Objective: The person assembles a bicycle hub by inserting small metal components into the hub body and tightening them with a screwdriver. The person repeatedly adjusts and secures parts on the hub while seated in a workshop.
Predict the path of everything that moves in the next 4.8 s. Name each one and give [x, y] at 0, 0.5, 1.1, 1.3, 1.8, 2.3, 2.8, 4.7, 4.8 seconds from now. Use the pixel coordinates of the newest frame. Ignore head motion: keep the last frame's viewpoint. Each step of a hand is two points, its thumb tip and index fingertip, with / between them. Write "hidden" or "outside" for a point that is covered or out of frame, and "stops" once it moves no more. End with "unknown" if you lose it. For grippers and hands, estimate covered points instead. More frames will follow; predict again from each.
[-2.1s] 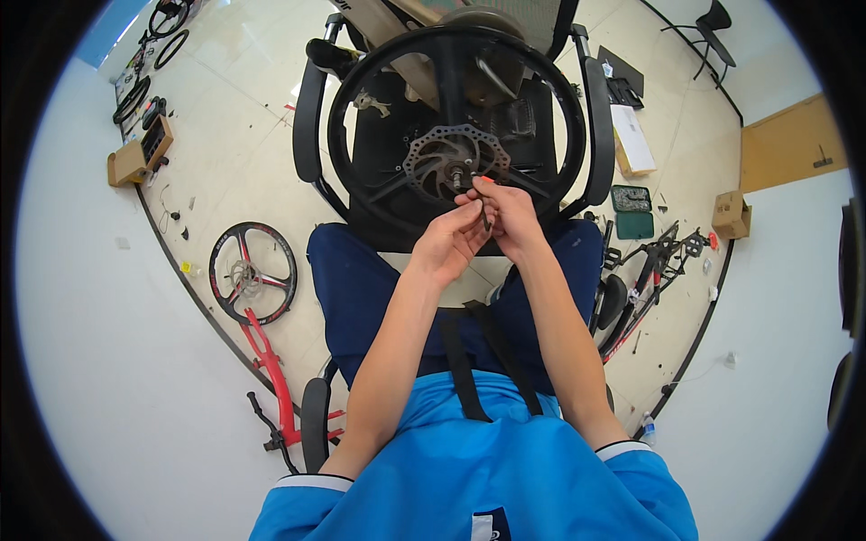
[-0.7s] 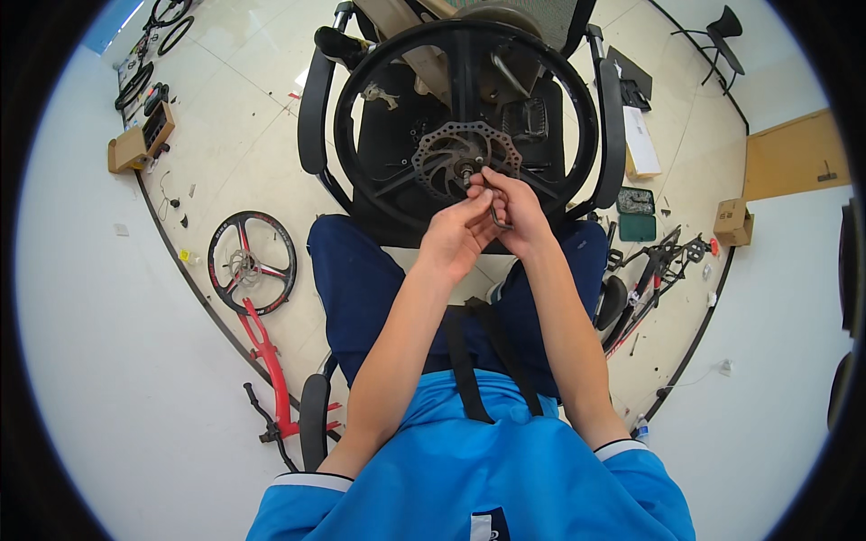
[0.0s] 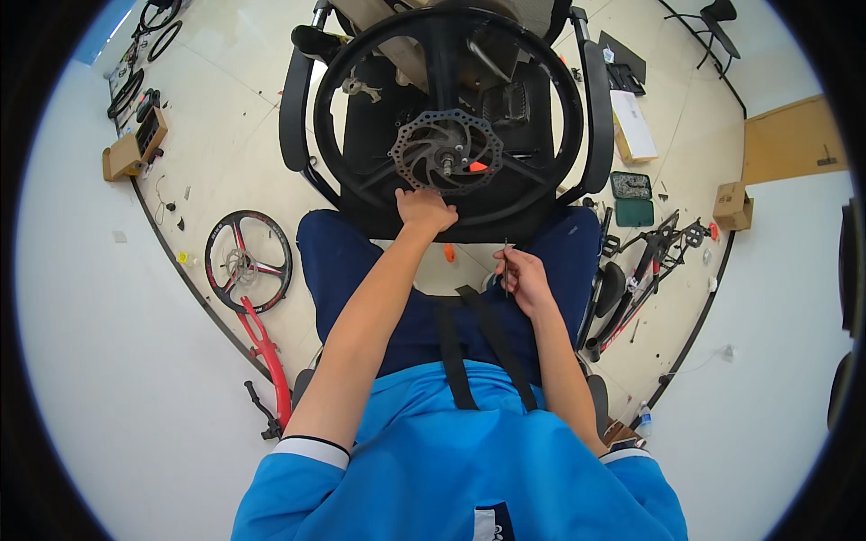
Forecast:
black L-shaped hex key: [506, 265] [503, 263] [501, 263] [503, 262] [469, 267] [478, 261] [479, 265] [453, 210] [454, 211]
small rotor bolt: hidden hidden hidden hidden [457, 245] [465, 233] [469, 234] [450, 173] [451, 173]
left hand: [445, 211]/[429, 201] [443, 206]/[426, 184] [442, 207]/[427, 190] [443, 206]/[431, 195] [452, 233]/[452, 229] [459, 222]/[457, 219] [465, 223]/[460, 222] [455, 170]/[454, 188] [455, 170]/[454, 187]
right hand: [509, 248]/[496, 257] [506, 248]/[493, 256] [502, 252]/[490, 258] [503, 251]/[490, 257] [470, 260]/[458, 264] [474, 244]/[465, 245] [476, 244]/[467, 247] [459, 184]/[445, 196] [459, 184]/[445, 196]

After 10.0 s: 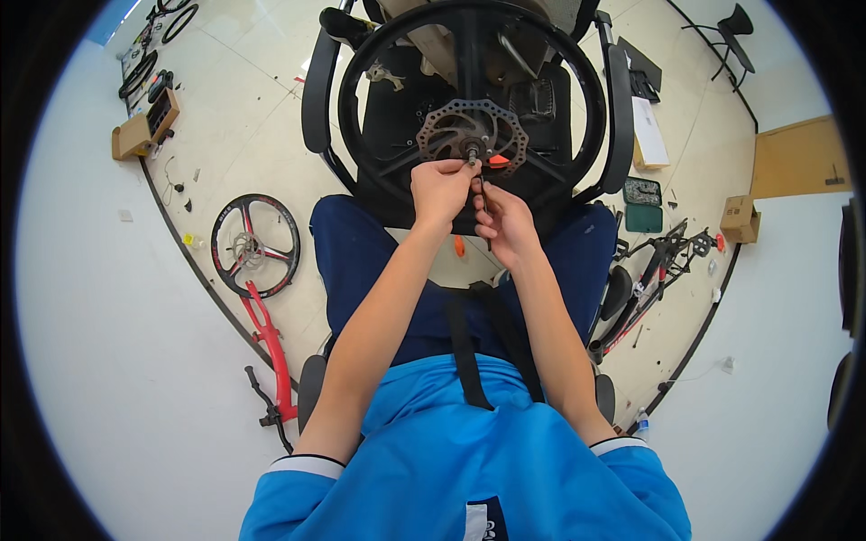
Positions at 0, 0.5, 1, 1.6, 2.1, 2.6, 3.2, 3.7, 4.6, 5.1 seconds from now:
black L-shaped hex key: [484, 211] [489, 248] [484, 275] [550, 165] [540, 160] [538, 159] [541, 156] [552, 203] [461, 237] [450, 220]
small rotor bolt: [478, 165] [467, 213] [473, 243] hidden hidden hidden hidden hidden [458, 191] [460, 163]
left hand: [476, 163]/[475, 168] [466, 216]/[466, 209] [470, 239]/[473, 239] [432, 170]/[430, 164] [440, 159]/[437, 156] [437, 155]/[435, 152] [432, 152]/[431, 148] [431, 181]/[426, 178] [459, 187]/[462, 189] [459, 163]/[455, 169]
right hand: [487, 185]/[475, 189] [487, 224]/[481, 227] [476, 249]/[471, 253] [522, 156]/[528, 156] [515, 148]/[514, 149] [514, 146]/[515, 146] [516, 144]/[515, 142] [545, 192]/[532, 195] [460, 203]/[456, 209] [457, 176]/[450, 183]

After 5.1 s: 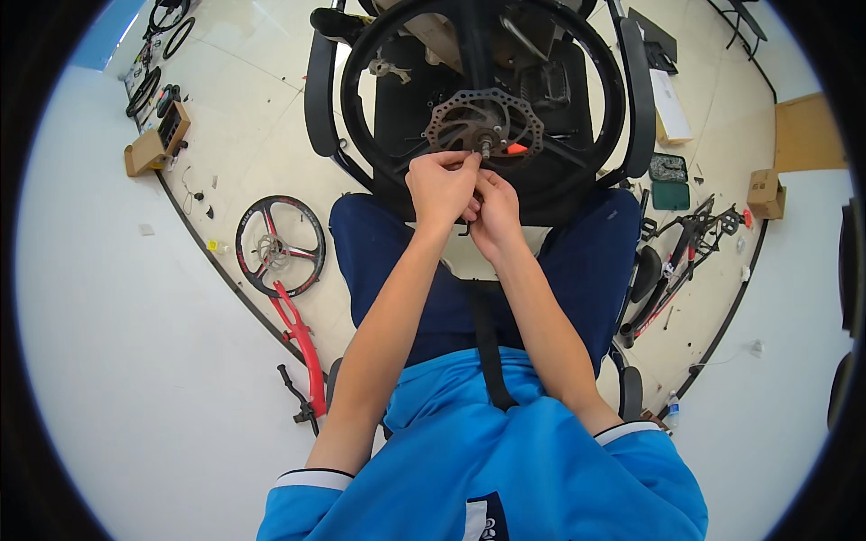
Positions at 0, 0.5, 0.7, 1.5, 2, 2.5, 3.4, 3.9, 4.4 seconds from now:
black L-shaped hex key: [470, 214] [469, 214] [471, 214] [483, 192] [487, 195] [490, 198] [492, 198] [490, 195] [496, 190]
right hand: [473, 168]/[466, 176] [472, 170]/[466, 174] [474, 168]/[469, 172] [481, 160]/[470, 173] [480, 156]/[469, 173] [483, 155]/[470, 175] [485, 160]/[473, 171] [486, 158]/[472, 171] [492, 164]/[480, 175]

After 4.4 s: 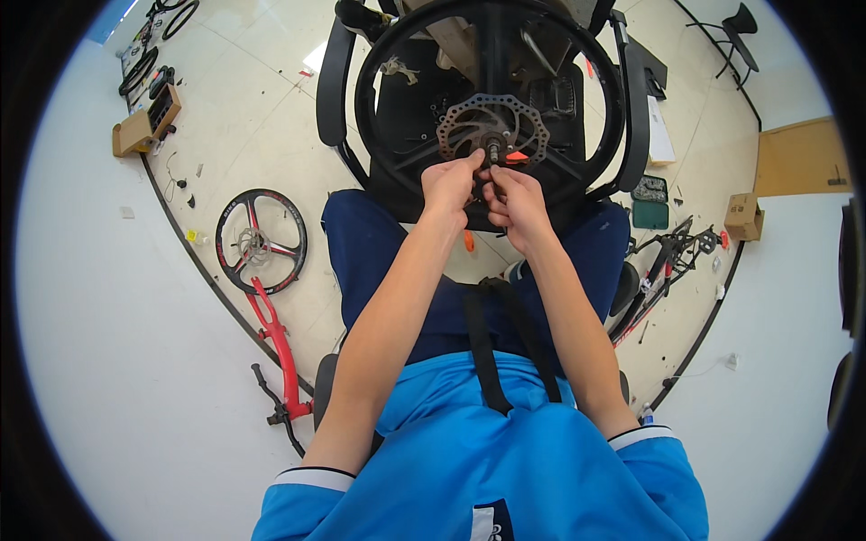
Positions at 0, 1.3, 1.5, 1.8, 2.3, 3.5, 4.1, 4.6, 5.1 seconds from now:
black L-shaped hex key: [497, 193] [509, 168] [506, 167] [514, 167] [513, 167] [532, 204] [536, 209] stops
left hand: [481, 150]/[483, 166] [475, 153]/[474, 150] [476, 154]/[476, 150] [472, 152]/[471, 150] [480, 152]/[476, 159] [474, 157]/[470, 152] stops
right hand: [494, 168]/[482, 178] [483, 157]/[480, 157] [480, 160]/[479, 161] [484, 157]/[484, 156] [484, 157]/[482, 158] [508, 189]/[507, 188] [511, 197]/[510, 196] [514, 202]/[513, 201] [515, 205]/[513, 203]

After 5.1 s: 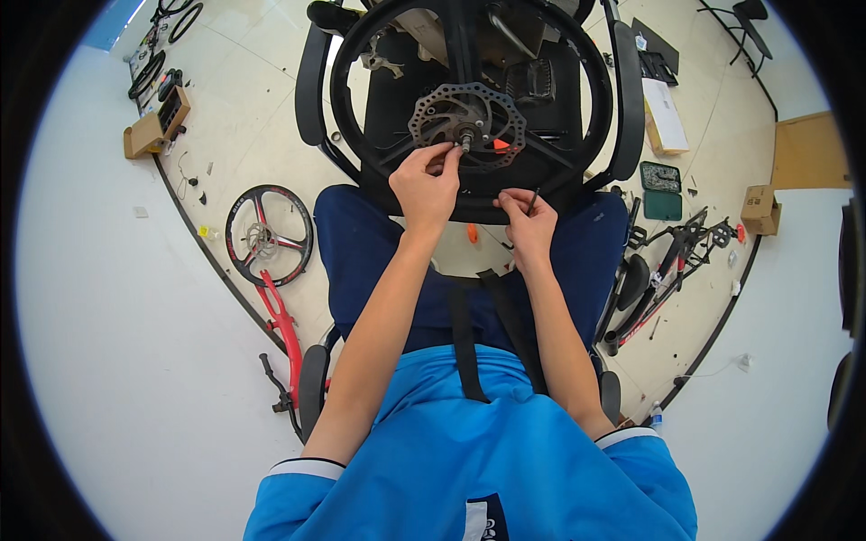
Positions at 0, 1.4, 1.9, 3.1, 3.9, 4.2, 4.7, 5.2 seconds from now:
black L-shaped hex key: [529, 207] [529, 214] [530, 213] [548, 195] [503, 174] [503, 168] [503, 173] [546, 150]
left hand: [455, 149]/[450, 144] [456, 148]/[451, 145] [458, 148]/[451, 148] [410, 137]/[412, 136] [455, 163]/[458, 166] [451, 158]/[454, 162] [487, 197]/[489, 198] [422, 133]/[412, 128]
right hand: [503, 197]/[502, 194] [504, 204]/[502, 201] [505, 206]/[503, 204] [552, 160]/[533, 168] [492, 129]/[484, 144] [490, 127]/[481, 141] [488, 129]/[488, 144] [524, 142]/[526, 145]

